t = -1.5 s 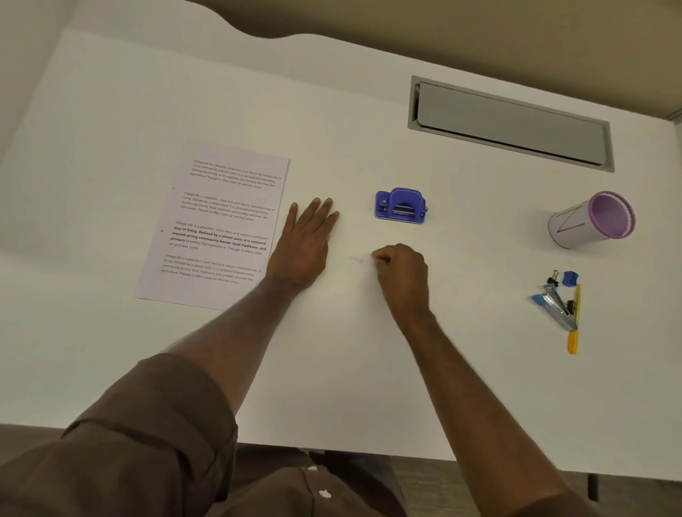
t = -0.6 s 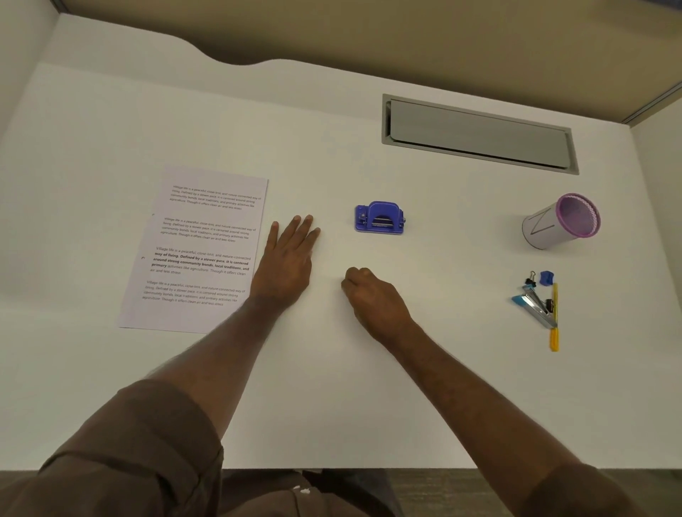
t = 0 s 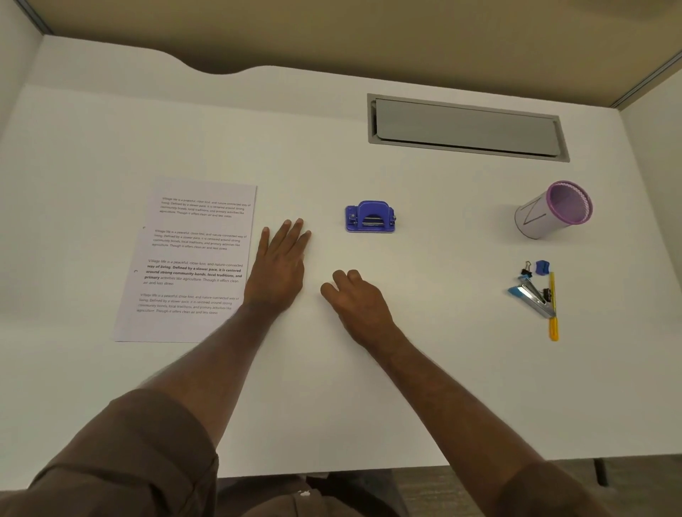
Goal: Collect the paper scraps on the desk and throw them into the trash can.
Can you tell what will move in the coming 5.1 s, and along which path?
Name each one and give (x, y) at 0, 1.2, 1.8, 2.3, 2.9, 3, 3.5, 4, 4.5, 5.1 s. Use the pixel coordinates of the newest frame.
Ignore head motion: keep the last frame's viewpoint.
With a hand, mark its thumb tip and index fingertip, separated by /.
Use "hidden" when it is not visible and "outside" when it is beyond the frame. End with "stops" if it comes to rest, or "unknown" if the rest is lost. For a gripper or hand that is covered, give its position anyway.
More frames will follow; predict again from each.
tiny white paper scraps: (326, 291) (580, 190) (584, 189) hidden hidden hidden hidden hidden hidden hidden
tiny white paper scraps: (343, 284) (343, 284) (343, 284) (343, 284) (343, 284) (343, 284) (345, 285) (348, 281) (367, 269) (594, 191)
left hand: (295, 256)/(304, 231) (312, 263)/(306, 232) stops
right hand: (357, 303)/(341, 298) (575, 194)/(604, 195) (588, 194)/(589, 187) (583, 189)/(591, 182) (390, 266)/(381, 261) (371, 277)/(364, 276) (355, 284)/(347, 282) (361, 290)/(362, 292) (371, 268)/(372, 270) (613, 197)/(594, 197)

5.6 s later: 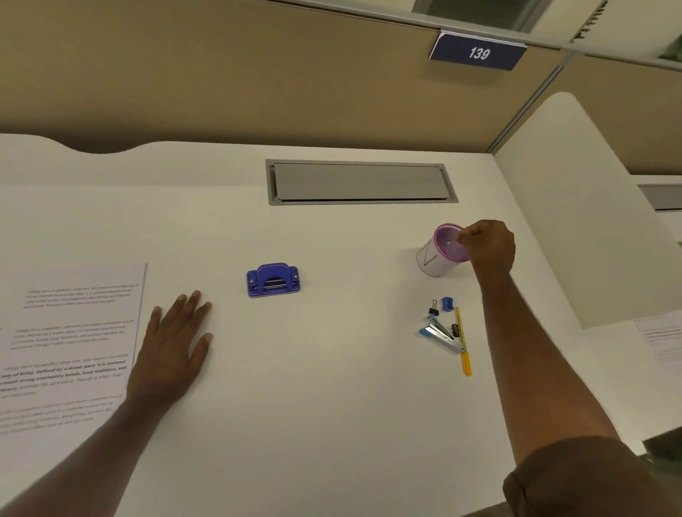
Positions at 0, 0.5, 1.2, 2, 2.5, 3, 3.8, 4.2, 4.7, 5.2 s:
tiny white paper scraps: hidden (254, 361) (254, 361) (254, 361) (236, 351) (313, 317) (249, 347) (257, 350) (283, 381) (297, 363)
right hand: (462, 238)/(463, 237) (453, 225)/(464, 219) (298, 325)/(299, 316) (263, 343)/(265, 350) (261, 369)/(257, 368) (320, 317)/(317, 319) (257, 347)/(262, 349) (268, 354)/(271, 354) (284, 380)/(285, 384) (301, 358)/(293, 360)

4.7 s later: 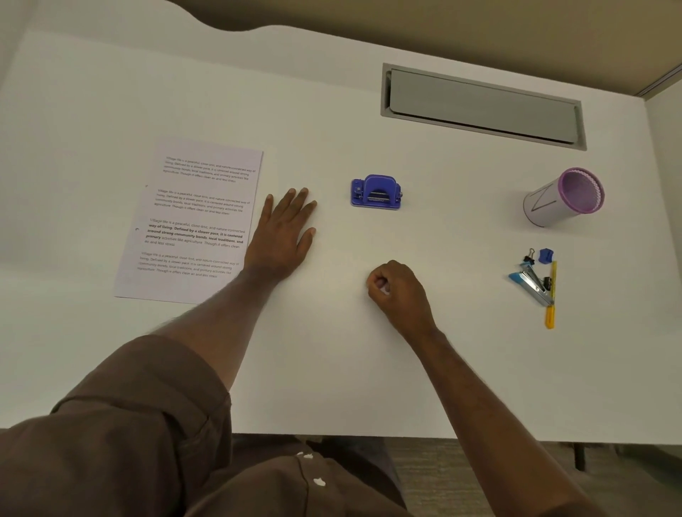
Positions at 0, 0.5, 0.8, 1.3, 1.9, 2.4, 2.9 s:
tiny white paper scraps: (382, 285) (394, 271) (412, 273) (448, 262) (586, 189) (580, 189) hidden
right hand: (374, 287)/(376, 290) (395, 271)/(389, 270) (415, 273)/(412, 273) (457, 259)/(457, 259) (596, 188)/(597, 189) (594, 184)/(598, 189) (614, 167)/(603, 177)

